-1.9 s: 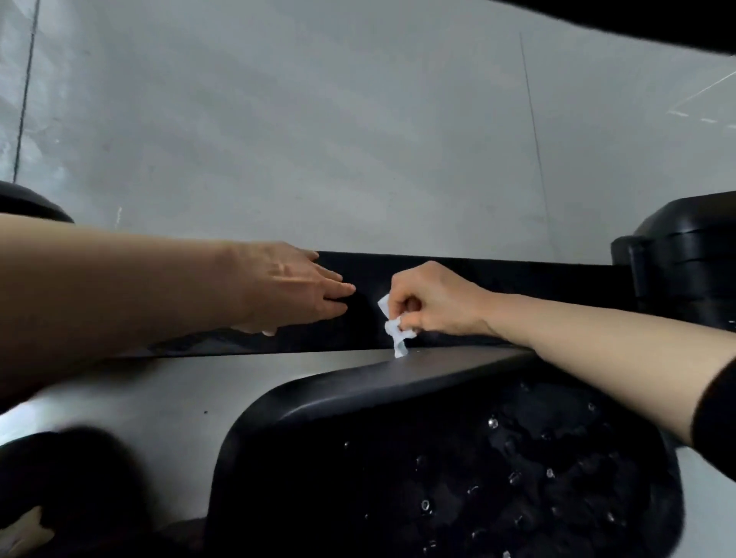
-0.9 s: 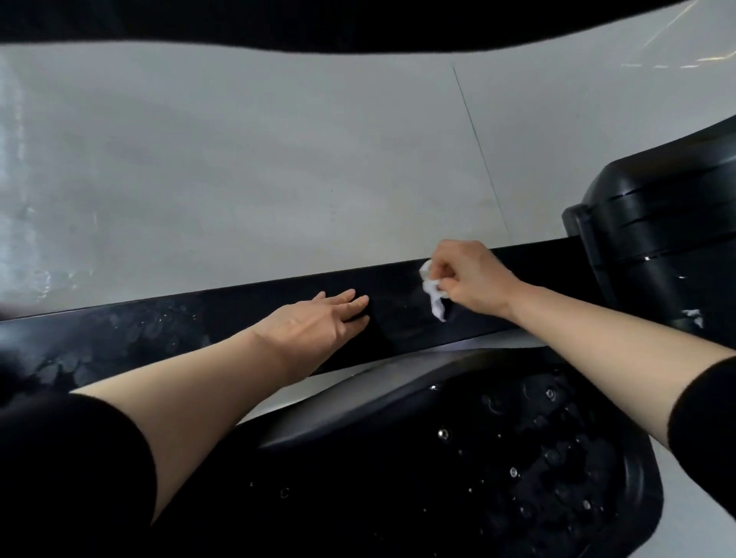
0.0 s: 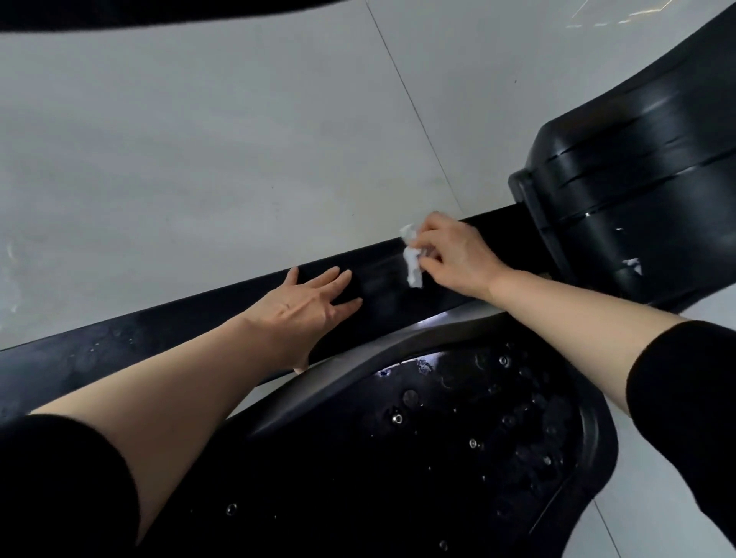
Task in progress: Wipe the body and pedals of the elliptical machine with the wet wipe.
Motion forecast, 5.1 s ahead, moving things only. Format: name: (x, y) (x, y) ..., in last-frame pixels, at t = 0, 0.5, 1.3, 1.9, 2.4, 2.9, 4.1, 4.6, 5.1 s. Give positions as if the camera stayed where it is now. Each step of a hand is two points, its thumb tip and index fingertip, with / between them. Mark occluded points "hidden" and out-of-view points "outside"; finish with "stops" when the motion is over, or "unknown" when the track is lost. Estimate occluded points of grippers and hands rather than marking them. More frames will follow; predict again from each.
white wet wipe: (412, 255) (454, 262) (496, 198) (443, 256) (452, 240) (506, 221) (397, 260) (341, 291) (322, 268)
left hand: (299, 344)/(360, 291) (302, 334)/(362, 289) (298, 338)/(362, 288) (301, 346)/(362, 289) (297, 338)/(362, 289) (297, 342)/(360, 287) (305, 347)/(354, 276) (72, 411)/(166, 354) (60, 424)/(157, 358)
right hand: (426, 252)/(418, 255) (470, 256)/(456, 255) (508, 204)/(511, 209) (448, 256)/(451, 252) (461, 237)/(454, 245) (523, 236)/(514, 233) (415, 274)/(409, 271) (374, 288)/(366, 295) (349, 267)/(340, 272)

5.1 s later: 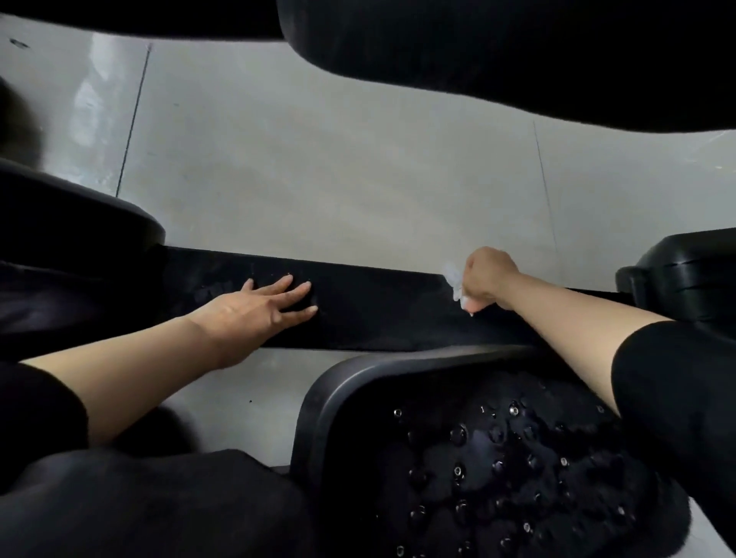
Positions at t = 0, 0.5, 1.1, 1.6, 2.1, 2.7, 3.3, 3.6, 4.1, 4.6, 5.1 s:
white wet wipe: (454, 282) (326, 298) (194, 312) (182, 335) (126, 301) hidden hidden outside outside outside outside
left hand: (250, 319)/(319, 301) (202, 354)/(234, 308) (161, 379)/(187, 330) (138, 367)/(153, 319) (44, 348)/(76, 296) unknown
right hand: (476, 289)/(470, 290) (340, 300)/(330, 298) (209, 308)/(217, 323) (200, 322)/(194, 327) (174, 316)/(145, 313) unknown

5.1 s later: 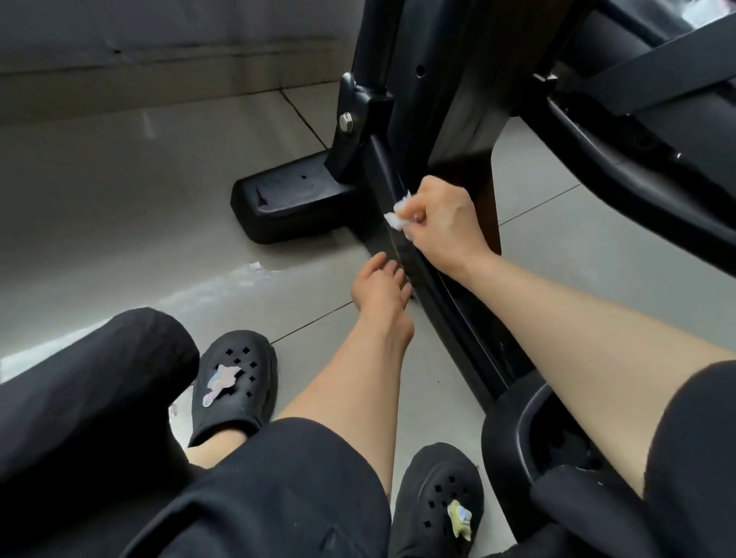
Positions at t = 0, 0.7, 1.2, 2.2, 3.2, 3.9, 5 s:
white wet wipe: (399, 215) (417, 306) (542, 303) (509, 422) (665, 440) outside outside
left hand: (386, 276)/(386, 256) (415, 322)/(427, 307) (547, 299)/(544, 306) (531, 440)/(507, 433) (566, 505)/(573, 419) outside/(638, 546) outside
right hand: (403, 216)/(405, 214) (451, 267)/(441, 269) (546, 330)/(538, 300) (532, 415)/(493, 394) (694, 441)/(660, 440) outside outside

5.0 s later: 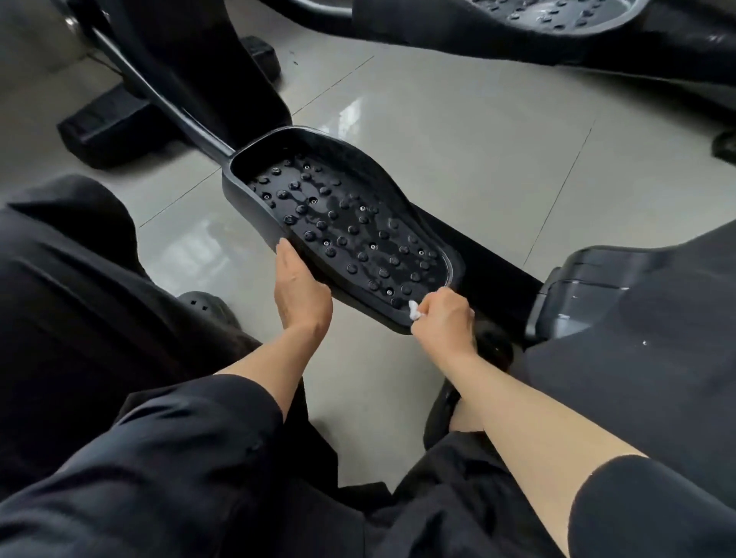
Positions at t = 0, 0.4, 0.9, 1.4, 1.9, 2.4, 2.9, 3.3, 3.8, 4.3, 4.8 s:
white wet wipe: (415, 309) (374, 310) (317, 278) (264, 240) (249, 211) (231, 192) (235, 160) (251, 176) (292, 157) (275, 156) (257, 168)
left hand: (298, 283)/(288, 241) (295, 293)/(278, 241) (276, 279)/(271, 244) (251, 254)/(255, 251) (247, 226)/(238, 206) (230, 201)/(225, 188) (233, 170)/(222, 141) (230, 180)/(235, 172) (230, 179)/(222, 166) (236, 182)/(218, 170) (236, 182)/(218, 171)
right hand: (420, 307)/(425, 326) (380, 305)/(389, 320) (326, 269)/(331, 279) (281, 227)/(265, 210) (281, 210)/(260, 196) (266, 191)/(255, 185) (235, 158)/(233, 155) (249, 174)/(248, 189) (316, 170)/(303, 169) (291, 173)/(275, 165) (261, 180)/(258, 182)

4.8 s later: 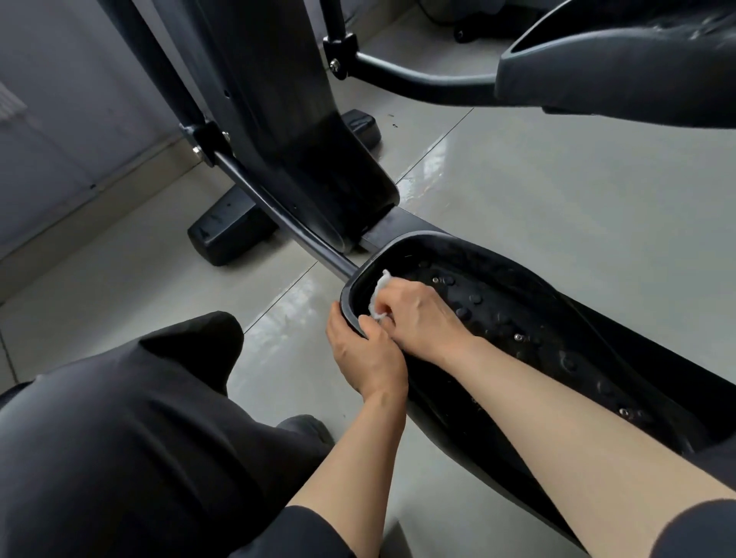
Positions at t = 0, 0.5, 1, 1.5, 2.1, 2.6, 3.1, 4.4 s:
white wet wipe: (379, 295) (373, 301) (406, 282) (401, 292) (409, 296) (384, 305) (399, 329) (453, 289)
left hand: (356, 317)/(334, 300) (357, 313)/(332, 299) (362, 328)/(333, 312) (365, 330)/(352, 309) (360, 331)/(358, 311) (359, 331)/(355, 310) (357, 330)/(358, 310) (387, 348)/(356, 327)
right hand: (385, 311)/(381, 311) (395, 312)/(385, 311) (431, 294)/(426, 289) (435, 305)/(419, 299) (448, 299)/(441, 299) (411, 309)/(395, 302) (421, 354)/(412, 359) (455, 322)/(463, 306)

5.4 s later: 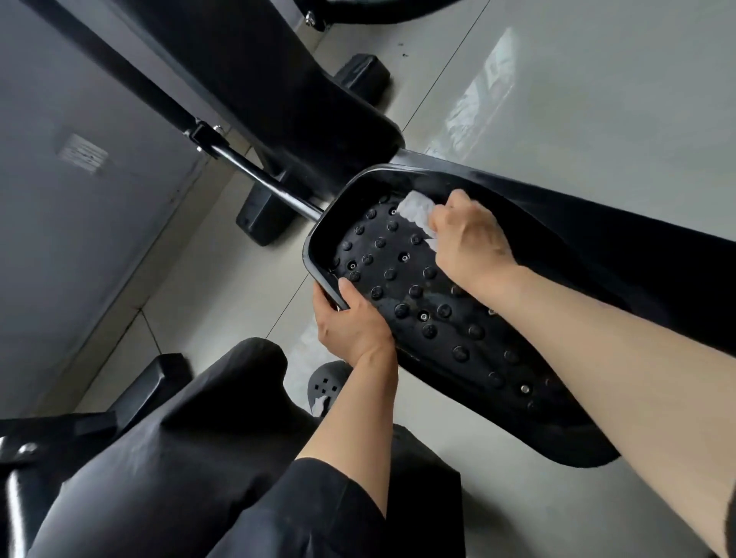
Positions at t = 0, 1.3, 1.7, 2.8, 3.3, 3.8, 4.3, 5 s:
white wet wipe: (419, 212) (450, 255) (453, 240) (496, 290) (444, 360) (458, 347) (492, 290) (534, 382)
left hand: (336, 282)/(328, 275) (351, 310)/(328, 300) (355, 316)/(330, 303) (351, 309)/(325, 299) (404, 350)/(365, 334) (437, 380)/(388, 356) (449, 374)/(391, 362) (443, 409)/(412, 372)
right hand: (444, 234)/(440, 213) (498, 279)/(474, 273) (501, 266)/(487, 262) (526, 303)/(520, 290) (489, 396)/(453, 383) (488, 355)/(447, 337) (523, 309)/(480, 292) (585, 407)/(539, 384)

